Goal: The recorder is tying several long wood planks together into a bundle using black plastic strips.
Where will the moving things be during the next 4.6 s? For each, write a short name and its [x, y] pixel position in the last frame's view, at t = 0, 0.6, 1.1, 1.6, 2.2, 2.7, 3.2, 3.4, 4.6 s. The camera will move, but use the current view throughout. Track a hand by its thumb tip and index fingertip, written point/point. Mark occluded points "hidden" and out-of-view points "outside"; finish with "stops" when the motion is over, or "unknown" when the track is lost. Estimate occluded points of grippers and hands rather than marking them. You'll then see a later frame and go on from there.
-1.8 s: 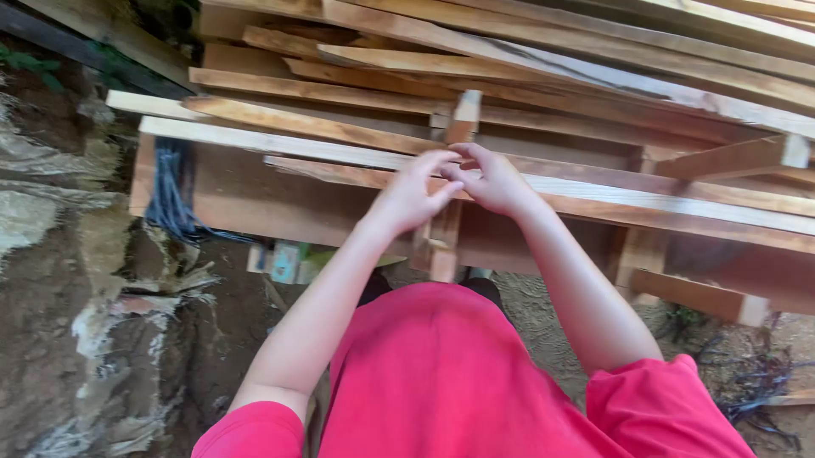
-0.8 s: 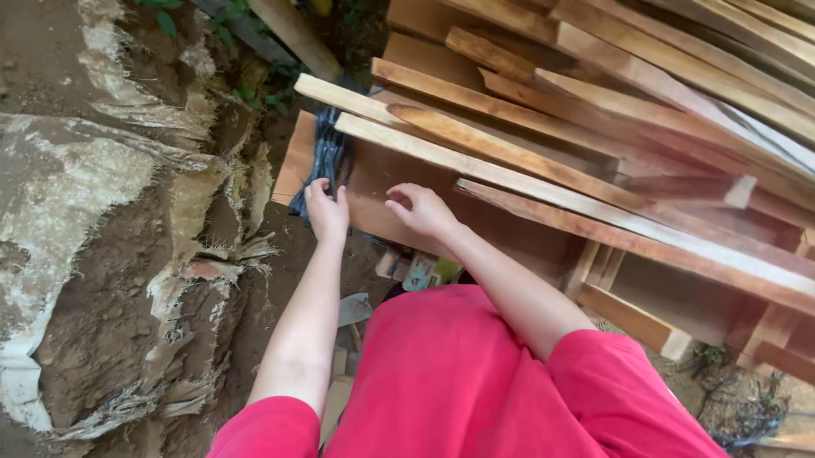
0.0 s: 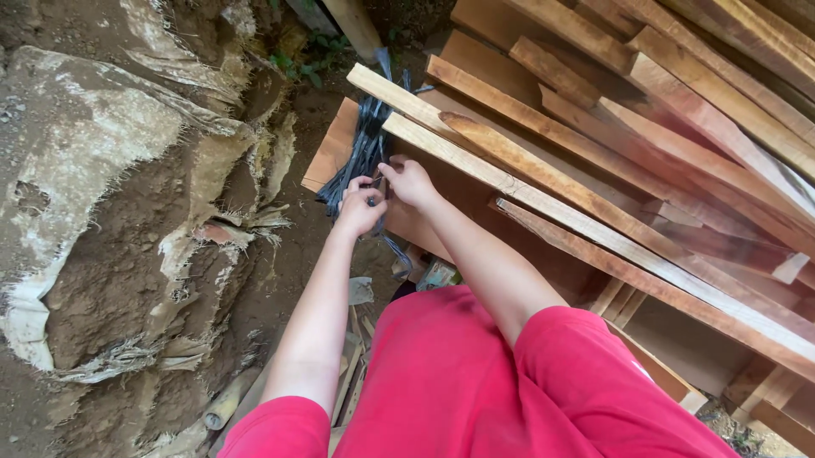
black plastic strip: [383, 186] [545, 187] [656, 212] [633, 269] [612, 297] [596, 309] [631, 311] [632, 313] [688, 246]
left hand: [386, 204]/[384, 201] [395, 208]/[382, 186] [453, 210]/[450, 202] [526, 244]/[545, 235] [561, 273]/[559, 265] [566, 286]/[553, 278] [586, 306]/[597, 300] [590, 298]/[598, 298] [682, 277]/[673, 285]
right hand: [380, 167]/[387, 164] [549, 194]/[534, 194] [649, 200]/[650, 204] [611, 194]/[606, 213] [614, 208]/[614, 208] [635, 317]/[633, 283] [639, 316]/[639, 303] [644, 318]/[647, 310] [683, 253]/[672, 252]

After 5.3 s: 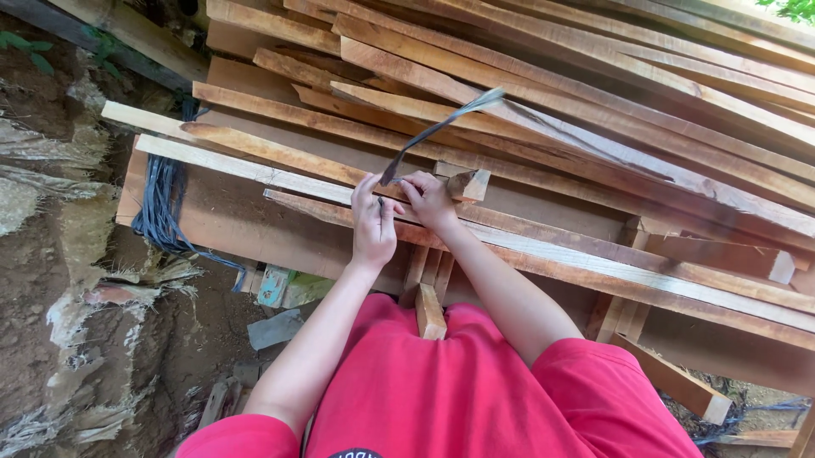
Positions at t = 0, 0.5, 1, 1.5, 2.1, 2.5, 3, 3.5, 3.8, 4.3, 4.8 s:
black plastic strip: [390, 176] [393, 159] [386, 179] [384, 203] [383, 200] [381, 199] [388, 194] [388, 187] [382, 204] [383, 190] [395, 165]
left hand: [390, 201]/[399, 214] [401, 161]/[405, 184] [397, 181]/[396, 184] [403, 205]/[399, 199] [399, 204]/[399, 204] [396, 200]/[396, 200] [394, 191]/[396, 198] [386, 178]/[401, 190] [386, 203]/[401, 215] [386, 191]/[390, 216] [393, 124]/[396, 151]
right hand: [402, 185]/[397, 186] [393, 200]/[394, 202] [399, 192]/[403, 204] [397, 183]/[400, 193] [409, 202]/[403, 204] [403, 202]/[400, 197] [405, 183]/[401, 185] [418, 189]/[410, 197] [405, 167]/[402, 174] [407, 166]/[410, 170] [407, 166]/[409, 170]

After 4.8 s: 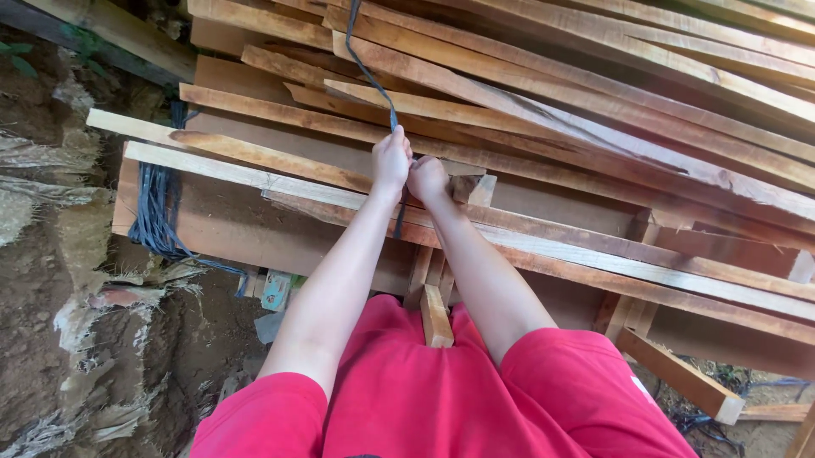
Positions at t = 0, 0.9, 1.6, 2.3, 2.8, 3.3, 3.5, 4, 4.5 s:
black plastic strip: [401, 165] [399, 210] [407, 182] [403, 174] [404, 185] [403, 179] [400, 169] [408, 178] [411, 196]
left hand: [398, 125]/[402, 154] [411, 231]/[396, 210] [416, 194]/[414, 194] [406, 190]/[406, 195] [409, 193]/[411, 206] [407, 190]/[409, 209] [405, 162]/[410, 183] [411, 182]/[409, 204] [410, 207]/[407, 227]
right hand: [413, 164]/[415, 168] [412, 168]/[418, 176] [416, 168]/[422, 176] [420, 149]/[410, 160] [410, 186]/[412, 180] [407, 178]/[412, 177] [407, 168]/[406, 178] [407, 171]/[404, 173] [402, 162]/[401, 165]

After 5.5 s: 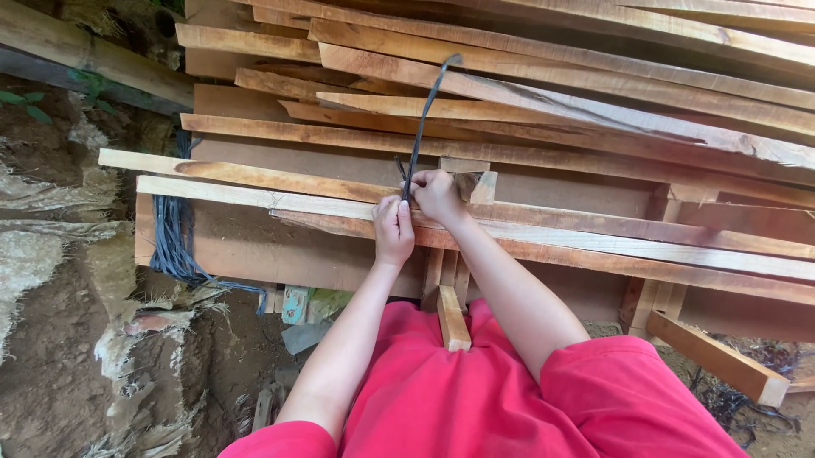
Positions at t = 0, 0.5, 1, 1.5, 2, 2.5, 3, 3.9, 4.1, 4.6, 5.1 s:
black plastic strip: [407, 191] [393, 177] [395, 169] [391, 195] [389, 194] [388, 182] [398, 159] [403, 169] stops
left hand: [404, 202]/[406, 222] [389, 175]/[400, 197] [393, 161]/[400, 185] [389, 206]/[400, 222] [387, 203]/[397, 223] [378, 183]/[396, 198] [397, 134]/[405, 151] [403, 172]/[400, 171] stops
right hand: [410, 188]/[404, 188] [405, 171]/[407, 172] [404, 171]/[402, 177] [401, 169]/[396, 174] [398, 176]/[397, 178] [396, 169]/[395, 165] [399, 173]/[395, 171] [404, 164]/[404, 161] [404, 180]/[397, 165] [406, 178]/[407, 180] [400, 186]/[404, 180]

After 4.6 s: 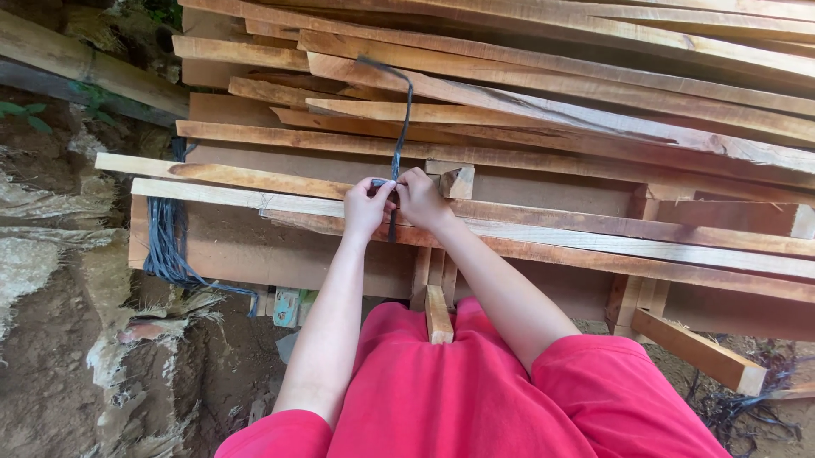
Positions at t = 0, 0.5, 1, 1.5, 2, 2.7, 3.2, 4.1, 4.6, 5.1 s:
black plastic strip: [393, 182] [394, 183] [390, 180] [394, 183] [394, 192] [396, 201] [398, 199] [387, 194] stops
bundle of long wood planks: [528, 234] [528, 234] [528, 234] [528, 234] [528, 234] [528, 234] [528, 234] [541, 245] [544, 237] [520, 233]
left hand: [391, 183]/[390, 185] [391, 182]/[389, 183] [388, 178]/[388, 184] [386, 171]/[388, 178] [388, 162]/[390, 168] [391, 162]/[388, 164] [394, 156]/[388, 159] [417, 254]/[383, 212] [404, 254]/[380, 209] [406, 253]/[380, 208]
right hand: [399, 188]/[400, 189] [393, 195]/[398, 189] [392, 191]/[398, 189] [404, 200]/[406, 198] [402, 198]/[402, 198] [410, 208]/[403, 216] [414, 212]/[410, 232] [544, 257]/[580, 220] [545, 252]/[581, 215] [562, 215]/[570, 208]

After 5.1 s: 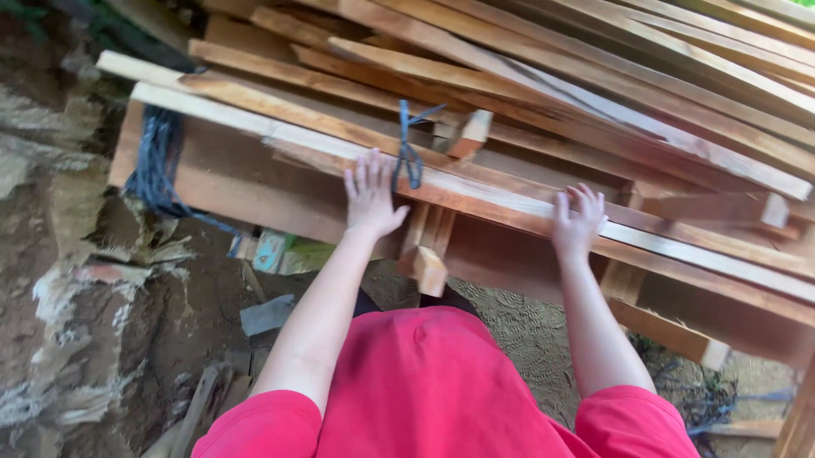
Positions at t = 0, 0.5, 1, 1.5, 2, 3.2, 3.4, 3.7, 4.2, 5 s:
black plastic strip: hidden hidden hidden [193, 175] [222, 171] [460, 170] [554, 210] [583, 233] [577, 226] [583, 220]
bundle of long wood planks: [516, 207] [516, 195] [516, 195] [516, 195] [516, 195] [516, 195] [516, 195] [525, 224] [527, 230] [528, 233]
left hand: [404, 210]/[388, 158] [217, 199]/[218, 194] [170, 184]/[167, 163] [186, 187]/[184, 180] [179, 181]/[173, 175] [366, 153]/[367, 147] [478, 201]/[479, 187] [519, 254]/[530, 183] [517, 254]/[542, 198] [520, 258]/[542, 202]
right hand: [558, 195]/[566, 190] [355, 111]/[349, 107] [191, 185]/[201, 175] [187, 180]/[194, 177] [220, 177]/[214, 178] [460, 180]/[445, 184] [554, 218]/[539, 218] [582, 241]/[579, 241] [576, 234]/[577, 233] [583, 222]/[579, 224]

